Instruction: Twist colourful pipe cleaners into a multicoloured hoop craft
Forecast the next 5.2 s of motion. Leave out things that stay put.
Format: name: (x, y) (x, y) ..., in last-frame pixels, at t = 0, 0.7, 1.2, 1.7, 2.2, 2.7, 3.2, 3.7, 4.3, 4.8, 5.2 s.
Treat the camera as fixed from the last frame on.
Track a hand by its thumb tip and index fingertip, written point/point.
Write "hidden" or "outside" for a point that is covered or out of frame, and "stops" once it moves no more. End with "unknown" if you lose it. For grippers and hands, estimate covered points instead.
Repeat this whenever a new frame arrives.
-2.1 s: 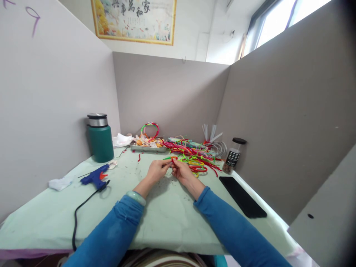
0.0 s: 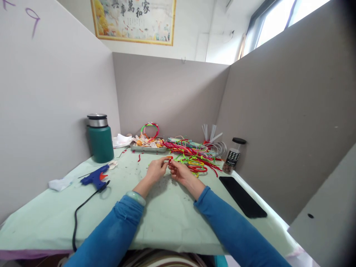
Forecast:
hoop partly wrapped in green, orange and red pipe cleaners: (170, 158) (169, 159) (169, 157) (169, 156) (169, 156) (168, 154) (168, 154) (168, 155) (168, 154) (167, 152) (160, 144)
left hand: (167, 163)/(170, 159) (168, 165)/(170, 160) (168, 164)/(170, 161) (168, 164)/(170, 160) (169, 165)/(171, 161) (171, 164)/(170, 167) (169, 165)/(169, 168) (167, 165)/(167, 168) (166, 162)/(166, 165) (163, 156)/(164, 158) (155, 150)/(154, 153)
right hand: (171, 159)/(170, 164) (170, 161)/(171, 164) (169, 164)/(170, 167) (170, 163)/(171, 163) (171, 160)/(171, 161) (170, 161)/(172, 163) (170, 162)/(172, 164) (169, 163)/(170, 167) (173, 160)/(173, 164) (186, 167)/(185, 168) (185, 160)/(185, 162)

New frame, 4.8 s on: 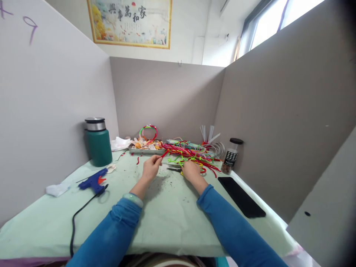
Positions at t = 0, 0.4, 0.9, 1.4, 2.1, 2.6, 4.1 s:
hoop partly wrapped in green, orange and red pipe cleaners: (165, 154) (159, 146) (164, 152) (170, 164) stops
neon green pipe cleaner: (179, 162) (182, 153) (183, 152) (170, 158) (162, 159) (160, 161) (164, 163)
left hand: (162, 158)/(162, 160) (154, 152)/(153, 155) (160, 157)/(160, 157) (168, 167)/(170, 169) (160, 156)/(160, 156) (154, 153)/(153, 153) (147, 151)/(145, 153)
right hand: (185, 168)/(184, 169) (184, 161)/(183, 164) (182, 155)/(183, 156) (174, 162)/(176, 166) (166, 169)/(168, 172) (167, 167)/(170, 170) (171, 170)/(176, 170)

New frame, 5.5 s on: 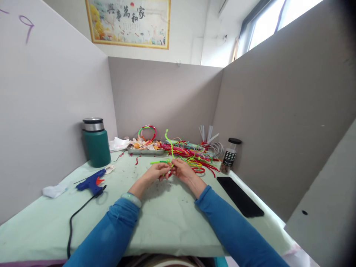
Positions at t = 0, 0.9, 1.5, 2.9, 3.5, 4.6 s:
neon green pipe cleaner: (172, 149) (178, 152) (178, 158) (176, 157) (174, 149) (176, 159)
left hand: (172, 169)/(171, 171) (173, 171)/(172, 176) (171, 166)/(169, 170) (170, 169)/(169, 174) (172, 168)/(170, 173) (163, 168)/(163, 171)
right hand: (172, 160)/(174, 163) (172, 160)/(174, 162) (173, 159)/(173, 163) (168, 166)/(170, 172) (173, 162)/(173, 165) (200, 158)/(198, 158)

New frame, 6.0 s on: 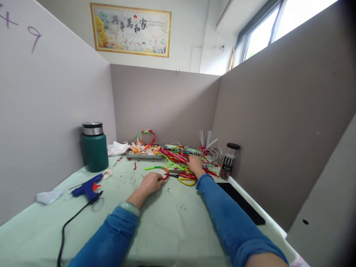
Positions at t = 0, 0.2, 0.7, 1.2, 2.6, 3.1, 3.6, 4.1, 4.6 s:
pink pipe cleaner: hidden hidden hidden hidden (173, 160) (168, 159) (167, 156) (179, 165) (173, 165)
left hand: (164, 180)/(163, 183) (164, 180)/(163, 183) (165, 180)/(164, 182) (164, 181)/(164, 182) (168, 164)/(170, 163) (152, 160)/(153, 161) (153, 160)/(155, 163) (169, 174)/(169, 180) (170, 172)/(170, 178)
right hand: (187, 162)/(189, 160) (189, 161)/(189, 160) (185, 164)/(185, 165) (186, 162)/(184, 161) (176, 163)/(175, 163) (189, 162)/(187, 162) (179, 160)/(182, 162) (183, 158)/(181, 163) (173, 160)/(173, 168)

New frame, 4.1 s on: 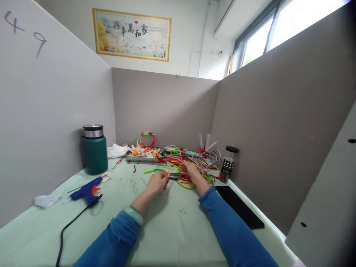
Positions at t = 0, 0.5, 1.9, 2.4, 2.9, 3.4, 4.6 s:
pink pipe cleaner: (179, 168) (173, 168) (188, 167) (189, 196) (188, 205) (182, 213) (184, 215)
left hand: (168, 177)/(169, 183) (170, 175)/(170, 181) (178, 184)/(178, 191) (161, 167)/(159, 171) (165, 172)/(162, 172) (161, 175)/(161, 176) (164, 175)/(161, 178)
right hand: (183, 160)/(181, 165) (173, 162)/(173, 171) (183, 162)/(185, 165) (167, 185)/(169, 187) (164, 179)/(165, 183) (164, 177)/(167, 183) (164, 174)/(165, 179)

